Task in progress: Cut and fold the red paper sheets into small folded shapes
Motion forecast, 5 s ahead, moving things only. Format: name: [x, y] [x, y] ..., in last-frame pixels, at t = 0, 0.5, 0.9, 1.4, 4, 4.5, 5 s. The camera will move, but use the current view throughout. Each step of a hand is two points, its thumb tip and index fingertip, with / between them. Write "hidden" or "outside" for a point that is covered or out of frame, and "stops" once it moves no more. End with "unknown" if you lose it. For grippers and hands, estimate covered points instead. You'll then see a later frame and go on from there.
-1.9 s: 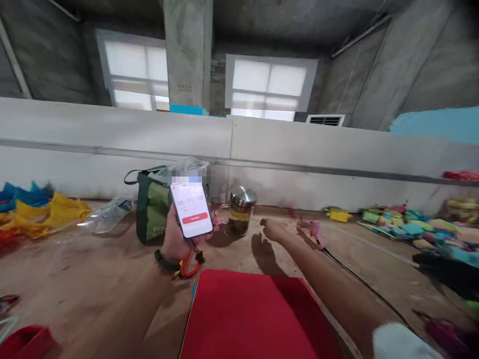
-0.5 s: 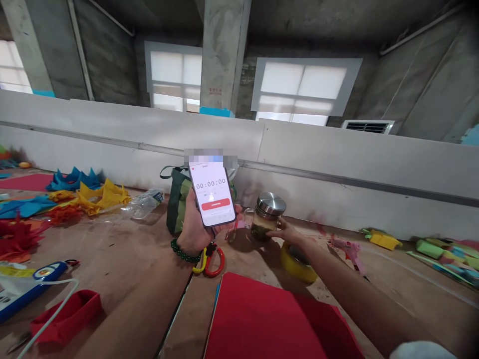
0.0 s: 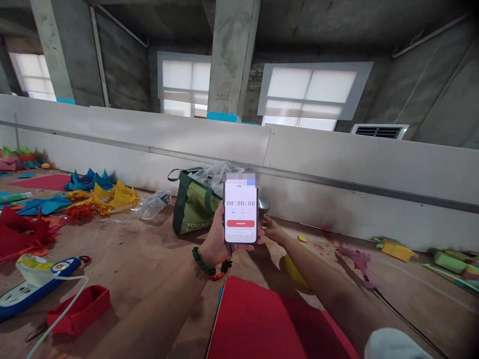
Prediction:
smartphone: [240, 211] [251, 221] [251, 223] [255, 229] [268, 232] stops
yellow tape roll: [295, 272] [305, 269] [288, 262] [262, 259] stops
glass tea jar with metal lid: [261, 216] hidden hidden hidden [244, 216] stops
left hand: [225, 202]/[256, 209] [234, 211]/[264, 225] [233, 213]/[262, 226] [238, 219]/[266, 228] [248, 235]/[254, 241] [255, 240]/[258, 245] [251, 246]/[250, 240]
right hand: [254, 222]/[252, 218] [304, 246]/[303, 243] [295, 256]/[296, 254] [280, 215]/[274, 221] [272, 212]/[270, 217] [270, 217]/[270, 215] [275, 216]/[275, 213]

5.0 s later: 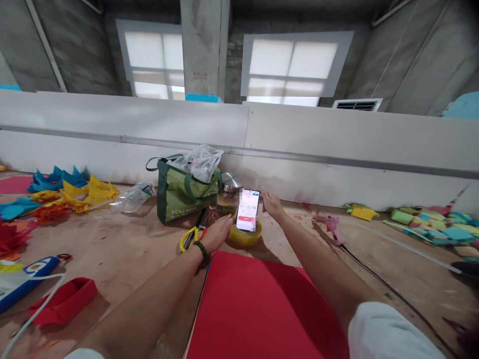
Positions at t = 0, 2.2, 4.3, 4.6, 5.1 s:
red paper sheet: [258, 307] outside [262, 299] stops
left hand: [235, 224]/[234, 219] outside [235, 257]/[235, 262] [236, 260]/[238, 261] [234, 260]/[234, 258]

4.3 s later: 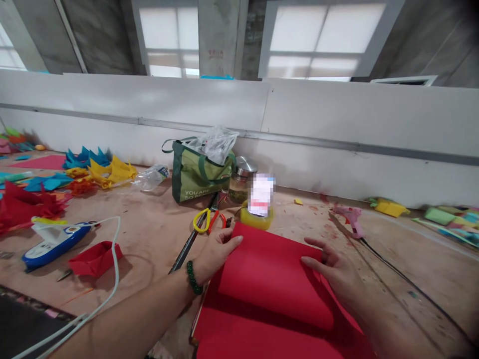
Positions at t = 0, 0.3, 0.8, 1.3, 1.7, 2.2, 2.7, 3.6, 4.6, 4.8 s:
red paper sheet: [273, 277] [276, 279] [276, 276] [274, 274] [276, 274] [275, 273] [275, 272] [276, 270] [281, 272] [277, 269]
left hand: [249, 235]/[248, 240] [250, 238]/[251, 240] [247, 238]/[247, 237] [242, 234]/[244, 236] [242, 236]/[240, 233] [241, 236]/[238, 233] [239, 233]/[239, 232] [241, 234]/[235, 229] stops
right hand: [302, 253]/[302, 239] [302, 254]/[302, 243] [304, 250]/[305, 244] [304, 252]/[306, 251] [304, 252]/[309, 248] [306, 250]/[308, 248] [308, 250]/[312, 247] [320, 251]/[318, 247] [320, 248]/[323, 248] [316, 247]/[319, 246]

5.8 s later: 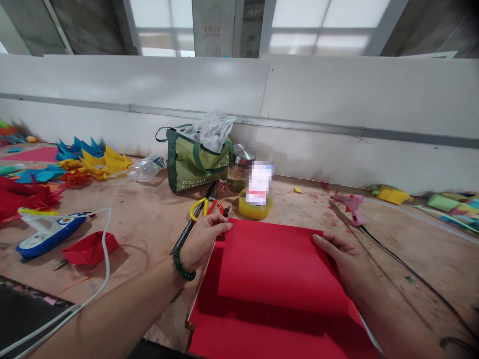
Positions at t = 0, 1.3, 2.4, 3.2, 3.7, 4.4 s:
red paper sheet: [278, 266] [268, 281] [269, 280] [270, 287] [262, 287] [263, 285]
right hand: [310, 237]/[310, 239] [274, 311]/[260, 322] [279, 352]/[271, 332] outside/[320, 353] [319, 312]/[302, 306] [293, 263]/[295, 250]

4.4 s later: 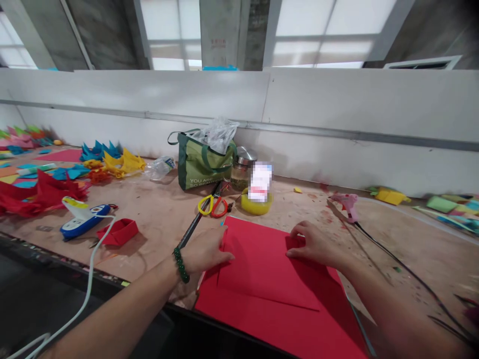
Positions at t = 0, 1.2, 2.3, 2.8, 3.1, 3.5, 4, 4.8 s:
red paper sheet: [262, 267] [265, 251] [255, 231] [256, 229] [267, 238] [271, 243] [267, 243] [267, 263]
left hand: [233, 258]/[232, 240] [240, 219]/[237, 216] [233, 219]/[237, 218] [233, 213]/[234, 212] [235, 211]/[224, 195] [242, 217]/[243, 220] [240, 218]/[243, 216] [244, 234]/[249, 227]
right hand: [289, 251]/[291, 240] [287, 231]/[289, 236] unknown

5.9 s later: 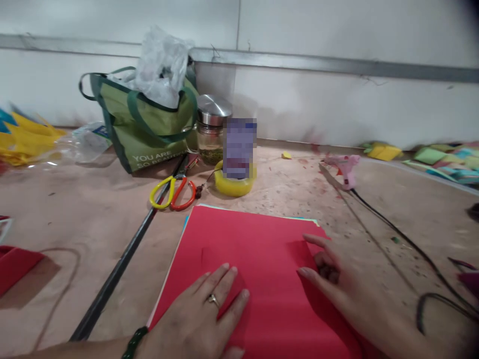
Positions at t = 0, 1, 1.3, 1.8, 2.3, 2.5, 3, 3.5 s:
red paper sheet: [266, 299] [267, 300] [274, 311] [275, 318] [279, 325] [281, 322] [257, 263] [251, 259]
left hand: [236, 344]/[253, 296] [213, 351]/[255, 312] outside/[263, 323] outside/[262, 323] outside/[256, 317] outside/[266, 300] [248, 294]/[255, 269] outside/[251, 293]
right hand: [303, 263]/[300, 238] [264, 350]/[261, 337] outside/[268, 346] unknown

